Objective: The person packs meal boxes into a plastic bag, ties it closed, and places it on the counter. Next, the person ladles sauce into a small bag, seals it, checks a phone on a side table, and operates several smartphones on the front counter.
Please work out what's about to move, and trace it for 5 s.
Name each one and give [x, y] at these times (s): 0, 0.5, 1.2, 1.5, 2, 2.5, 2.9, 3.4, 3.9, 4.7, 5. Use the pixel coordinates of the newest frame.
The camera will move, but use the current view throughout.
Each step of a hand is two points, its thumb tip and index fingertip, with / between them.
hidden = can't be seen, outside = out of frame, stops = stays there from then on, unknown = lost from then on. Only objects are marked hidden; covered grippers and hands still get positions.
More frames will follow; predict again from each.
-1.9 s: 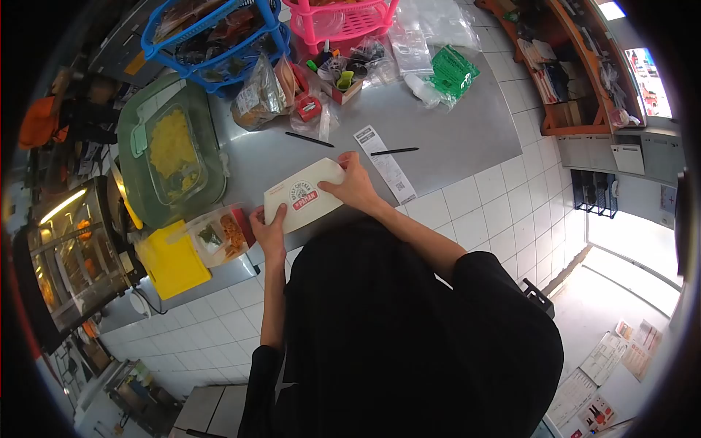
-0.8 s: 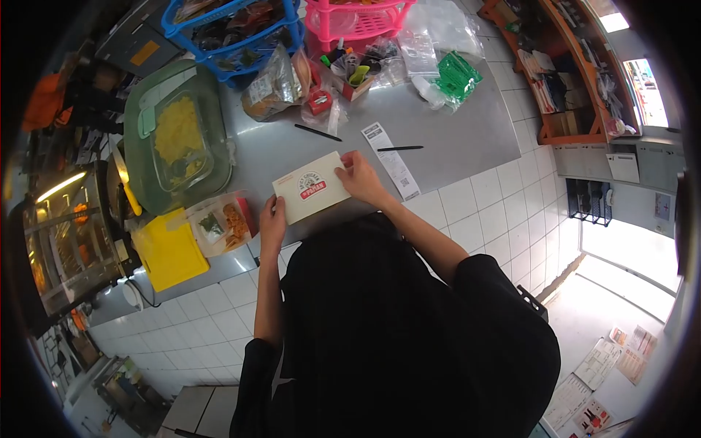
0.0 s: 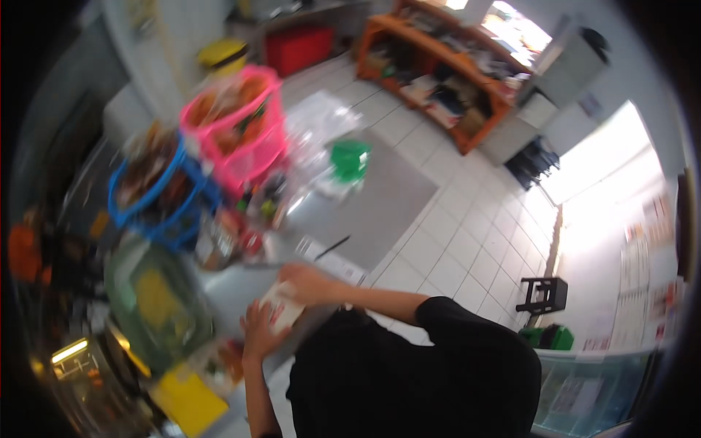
cream and red meal box: [222, 364] [222, 364] [222, 364] [222, 364] [222, 364] [222, 364] [225, 370] [236, 371] stops
left hand: [290, 331]/[268, 306] [299, 332]/[270, 303] [289, 329]/[269, 307] [285, 334]/[272, 308] [292, 332]/[276, 309] [178, 393]/[169, 385] [195, 385]/[201, 380] [222, 405]/[219, 398] [220, 393]/[211, 396] [249, 400]/[217, 384] [250, 392]/[222, 374]
right hand: [284, 295]/[283, 285] [294, 324]/[272, 300] [295, 323]/[274, 308] [300, 321]/[279, 314] [303, 332]/[279, 325] [227, 354]/[212, 338] [206, 359]/[208, 356] [243, 355]/[231, 351] [231, 371]/[234, 346] [253, 388]/[226, 376] [253, 384]/[228, 378]

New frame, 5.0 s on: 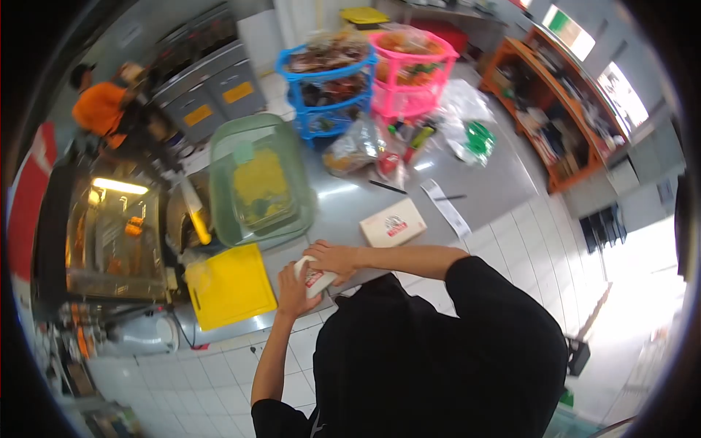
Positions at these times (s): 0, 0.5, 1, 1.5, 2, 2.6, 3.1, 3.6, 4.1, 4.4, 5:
cream and red meal box: [314, 276] [312, 277] [314, 275] [391, 237] [409, 214] stops
clear plastic carrier bag: hidden hidden hidden hidden [466, 94] [462, 93] [484, 90] [490, 196] [452, 195] [426, 256] [420, 261]
left hand: [321, 295]/[306, 263] [318, 294]/[312, 267] [317, 295]/[315, 255] [403, 243]/[407, 208] [459, 184]/[452, 171] [492, 177]/[494, 169] [495, 195]/[496, 187] [457, 209]/[446, 195] [403, 241]/[402, 228] [388, 266]/[389, 265] [403, 283]/[401, 279]
right hand: [334, 285]/[312, 269] [334, 287]/[319, 278] [344, 281]/[321, 265] [482, 139]/[480, 132] [469, 112]/[471, 108] [469, 108]/[470, 106] [506, 79]/[503, 84] [529, 154]/[510, 151] [509, 171]/[492, 176] [458, 204]/[455, 200] [414, 269]/[417, 266]

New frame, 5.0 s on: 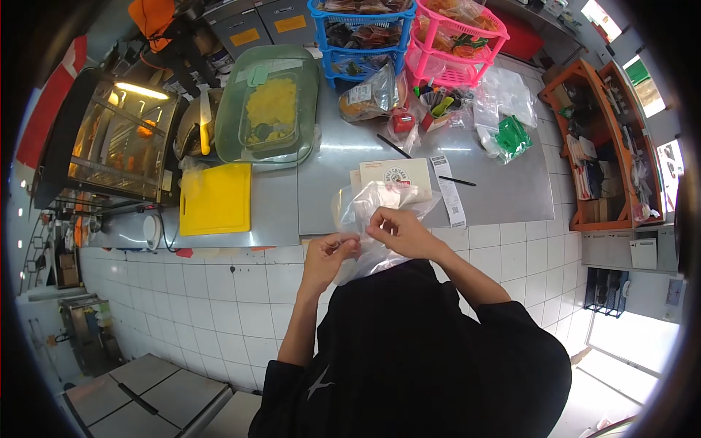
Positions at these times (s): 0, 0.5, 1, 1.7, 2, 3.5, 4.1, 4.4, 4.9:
cream and red meal box: [395, 180] [395, 180] [395, 180] [395, 180] [395, 180] [390, 160] [351, 121] [194, 139] [269, 187]
clear plastic carrier bag: [378, 224] [368, 238] [365, 243] [373, 239] [374, 235] [307, 213] [311, 201] [302, 226] [247, 200]
left hand: [356, 242]/[357, 238] [374, 251]/[365, 248] [372, 238]/[363, 241] [334, 242]/[330, 244] [333, 239]/[328, 238] [265, 187]/[265, 188] [264, 187]/[263, 184] [260, 184]/[265, 180] [229, 211]/[232, 213]
right hand: [370, 231]/[377, 231] [377, 233]/[381, 231] [372, 239]/[379, 232] [400, 226]/[404, 223] [406, 220]/[411, 220] [401, 198]/[371, 166] [379, 166]/[367, 122] [278, 196]/[260, 148] [322, 223]/[293, 204]

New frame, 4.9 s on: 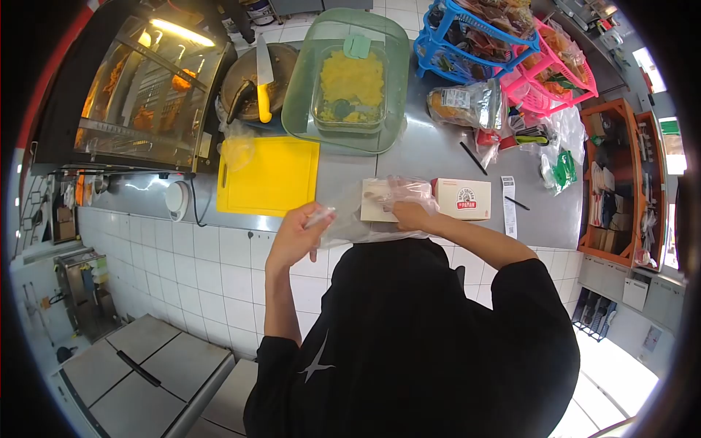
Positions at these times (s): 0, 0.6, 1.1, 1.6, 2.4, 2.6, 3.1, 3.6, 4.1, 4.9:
cream and red meal box: [462, 199] [462, 199] [462, 199] [466, 197] [373, 195] [376, 191] [384, 190] [470, 186] [486, 185] [486, 185]
cream and red meal box: [392, 200] [418, 186] [418, 186] [418, 186] [418, 186] hidden hidden hidden hidden hidden
clear plastic carrier bag: [367, 214] [362, 192] [387, 189] [386, 181] [367, 199] [373, 194] [384, 190] [473, 184] [501, 181] [501, 181]
left hand: [331, 217]/[331, 217] [292, 192]/[279, 170] [341, 210]/[327, 167] [336, 189]/[333, 159] [303, 204]/[294, 198] [316, 189]/[308, 181] [346, 169]/[342, 160] [456, 163]/[449, 151] [523, 159]/[521, 151] [552, 164]/[548, 163]
right hand: [399, 225]/[371, 199] [409, 212]/[383, 172] [461, 215]/[444, 177] [466, 221]/[457, 181] [376, 221]/[348, 189] [383, 213]/[365, 178] [449, 174]/[444, 175] [539, 171]/[532, 181] [562, 182]/[561, 179] [551, 180]/[553, 170]

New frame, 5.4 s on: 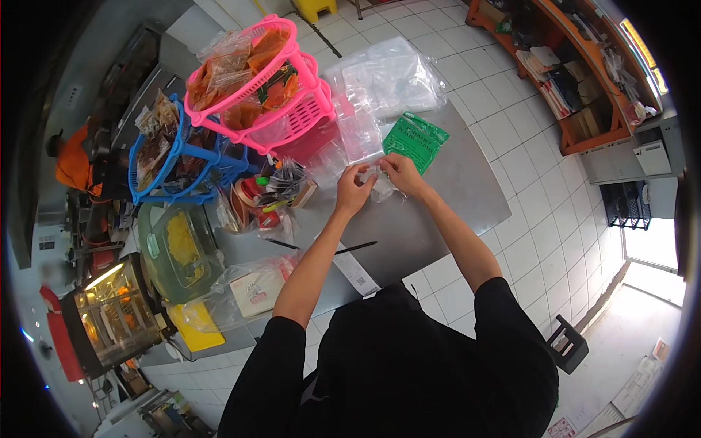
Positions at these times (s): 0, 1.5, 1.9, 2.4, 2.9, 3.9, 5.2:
clear disposable plastic gloves: hidden [432, 220] [424, 208] [428, 207] [427, 207] [428, 209] [438, 229]
left hand: [371, 175]/[367, 168] [373, 187]/[364, 183] [374, 185]/[369, 183] [367, 181]/[362, 181] [368, 180]/[366, 180] [387, 177]/[383, 176] [414, 209]/[421, 193]
right hand: [380, 164]/[379, 164] [402, 183]/[401, 173] [384, 189]/[385, 178] [383, 191]/[383, 179] [382, 191]/[383, 177] [402, 169]/[403, 167] [433, 185]/[428, 186]

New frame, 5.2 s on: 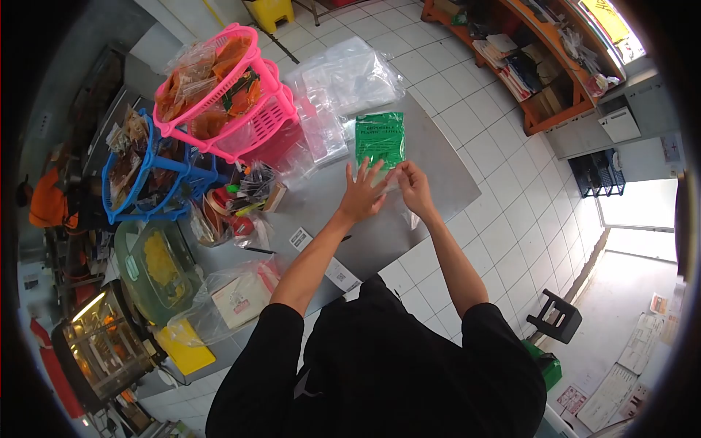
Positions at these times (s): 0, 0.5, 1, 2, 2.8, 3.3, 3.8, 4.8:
clear plastic carrier bag: [230, 301] [230, 301] [230, 301] [220, 314] [223, 315] [223, 315] [226, 313] [221, 318]
clear disposable plastic gloves: [410, 214] [415, 258] [260, 361] [229, 275] [238, 282] hidden hidden hidden
white paper receipt: [332, 265] [332, 265] [332, 265] [332, 265] [332, 265] [332, 265] [323, 259] [262, 286]
left hand: [383, 198]/[388, 182] [374, 198]/[378, 187] [184, 313]/[151, 307] [183, 340]/[166, 320] [189, 349]/[174, 331] [188, 344]/[172, 328] [184, 348]/[173, 334] [185, 351]/[172, 339]
right hand: [399, 171]/[395, 172] [414, 236]/[416, 243] [200, 328]/[219, 338] [224, 306]/[229, 288] [245, 310]/[226, 304] [228, 305]/[220, 285] [316, 275]/[329, 264] [241, 307]/[242, 295]

